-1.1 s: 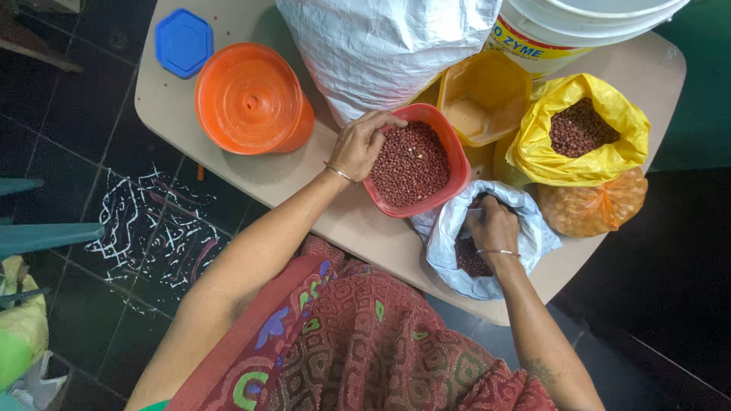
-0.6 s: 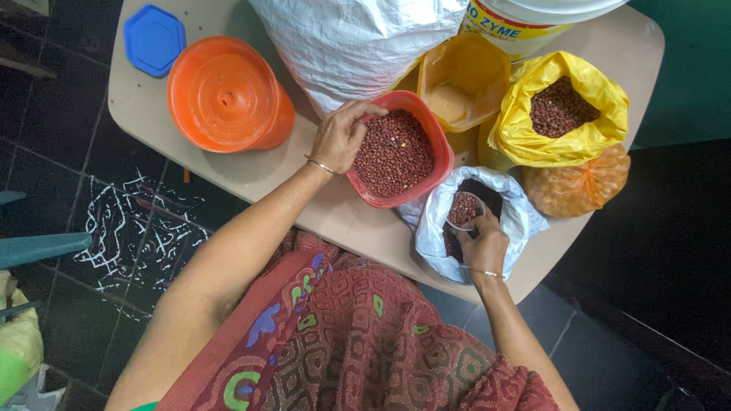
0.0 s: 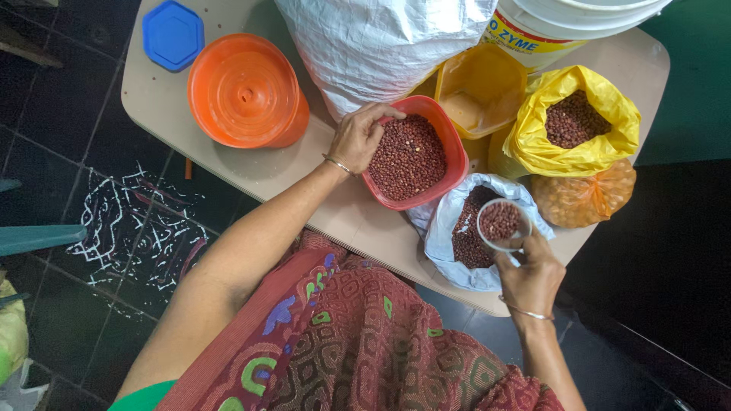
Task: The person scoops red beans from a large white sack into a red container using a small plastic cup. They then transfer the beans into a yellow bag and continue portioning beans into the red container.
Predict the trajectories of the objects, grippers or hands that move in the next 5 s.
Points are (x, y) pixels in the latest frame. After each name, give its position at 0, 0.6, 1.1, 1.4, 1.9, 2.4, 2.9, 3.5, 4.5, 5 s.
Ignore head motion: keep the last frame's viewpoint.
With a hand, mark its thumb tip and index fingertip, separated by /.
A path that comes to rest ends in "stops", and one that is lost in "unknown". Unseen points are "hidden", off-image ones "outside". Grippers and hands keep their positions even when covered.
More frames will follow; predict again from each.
small clear plastic cup: (503, 224) (428, 156) (445, 160) (521, 218) (508, 222) (497, 226) (505, 200) (469, 136) (498, 218) (504, 223)
pale blue-white plastic bag of beans: (480, 234) (480, 234) (480, 234) (480, 234) (480, 234) (480, 234) (480, 234) (480, 234) (480, 234) (510, 225)
left hand: (376, 124)/(400, 114) (380, 118)/(404, 101) (397, 127)/(419, 103) (391, 122)/(418, 104) (384, 123)/(407, 126) (378, 121)/(402, 124) (374, 110)/(384, 112) (418, 81)/(418, 44) (531, 182)/(551, 174) (578, 183)/(596, 182)
right hand: (499, 251)/(503, 240) (429, 186)/(435, 145) (439, 190)/(442, 124) (499, 225)/(544, 188) (492, 227)/(511, 217) (479, 226)/(490, 202) (493, 214)/(502, 217) (457, 162)/(475, 130) (498, 217)/(515, 204) (495, 225)/(533, 213)

